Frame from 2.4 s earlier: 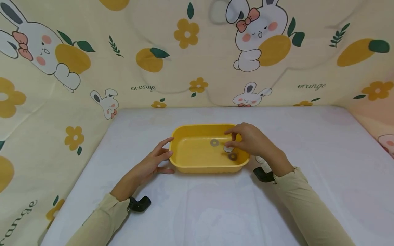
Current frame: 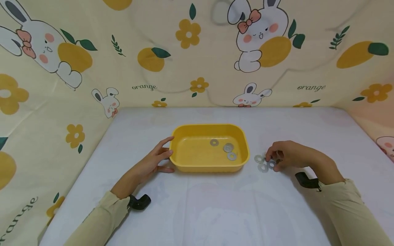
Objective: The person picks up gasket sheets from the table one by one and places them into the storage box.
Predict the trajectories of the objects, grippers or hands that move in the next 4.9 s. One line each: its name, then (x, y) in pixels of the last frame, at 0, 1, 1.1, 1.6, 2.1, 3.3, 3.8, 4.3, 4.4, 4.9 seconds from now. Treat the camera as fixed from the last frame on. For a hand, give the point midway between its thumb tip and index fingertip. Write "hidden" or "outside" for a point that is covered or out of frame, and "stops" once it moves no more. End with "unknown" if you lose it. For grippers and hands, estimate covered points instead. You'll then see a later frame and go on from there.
silver metal washer: (272, 164) (275, 151) (277, 152) (277, 150) (288, 153) (282, 161) (273, 158) (270, 153) (269, 151) (268, 144)
right hand: (273, 165) (275, 152) (275, 152) (277, 153) (291, 157) (285, 163) (275, 160) (272, 156) (271, 154) (270, 146)

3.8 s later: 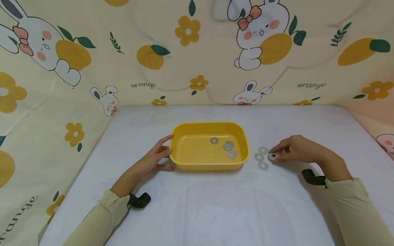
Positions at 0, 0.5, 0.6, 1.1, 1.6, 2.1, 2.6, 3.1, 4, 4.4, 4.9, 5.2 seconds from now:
silver metal washer: (273, 156) (270, 151) (269, 149) (268, 142) (266, 139) (261, 136) (257, 135) (247, 131) (231, 133) (229, 134) (226, 136) (223, 138)
right hand: (275, 158) (272, 154) (271, 152) (270, 144) (269, 142) (264, 138) (260, 137) (250, 133) (235, 136) (232, 137) (228, 139) (226, 140)

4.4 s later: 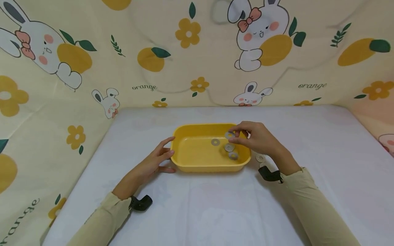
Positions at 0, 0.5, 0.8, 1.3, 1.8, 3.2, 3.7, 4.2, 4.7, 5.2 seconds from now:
silver metal washer: (230, 135) (227, 137) (224, 139) (221, 143) (221, 151) stops
silver metal washer: (264, 166) (264, 166) (264, 166) (264, 166) (264, 166) (264, 166) (266, 164) (267, 157) (268, 154) (271, 157)
right hand: (233, 138) (230, 140) (227, 142) (224, 144) (234, 137) (263, 168) (268, 167) (267, 159) (269, 156) (273, 160)

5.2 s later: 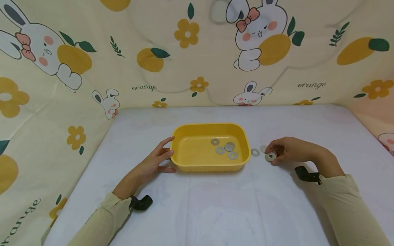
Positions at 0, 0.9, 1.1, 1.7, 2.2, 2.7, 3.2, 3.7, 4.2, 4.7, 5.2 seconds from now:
silver metal washer: (270, 156) (271, 153) (273, 155) (273, 157) (272, 158) (272, 157) (272, 156) (269, 149) (265, 145) (258, 139) (244, 135)
right hand: (272, 159) (273, 155) (274, 157) (275, 160) (273, 160) (273, 159) (273, 158) (270, 152) (266, 148) (260, 141) (247, 137)

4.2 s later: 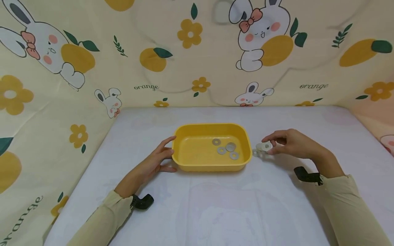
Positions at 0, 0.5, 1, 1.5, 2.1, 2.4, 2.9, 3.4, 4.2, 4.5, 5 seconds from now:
silver metal washer: (267, 146) (260, 139) (246, 135) (231, 135) (227, 131) (225, 134) (216, 141) stops
right hand: (268, 149) (261, 142) (248, 137) (234, 138) (229, 133) (230, 133) (241, 130) (261, 135) (259, 153) stops

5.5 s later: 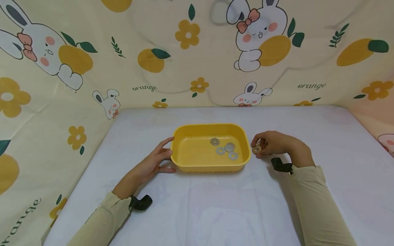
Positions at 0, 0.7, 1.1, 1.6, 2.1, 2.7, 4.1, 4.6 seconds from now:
silver metal washer: (257, 150) (256, 141) (254, 138) (255, 133) (255, 130) (255, 127) (232, 132) (227, 129)
right hand: (258, 152) (257, 144) (256, 140) (257, 136) (257, 133) (256, 130) (234, 135) (230, 132)

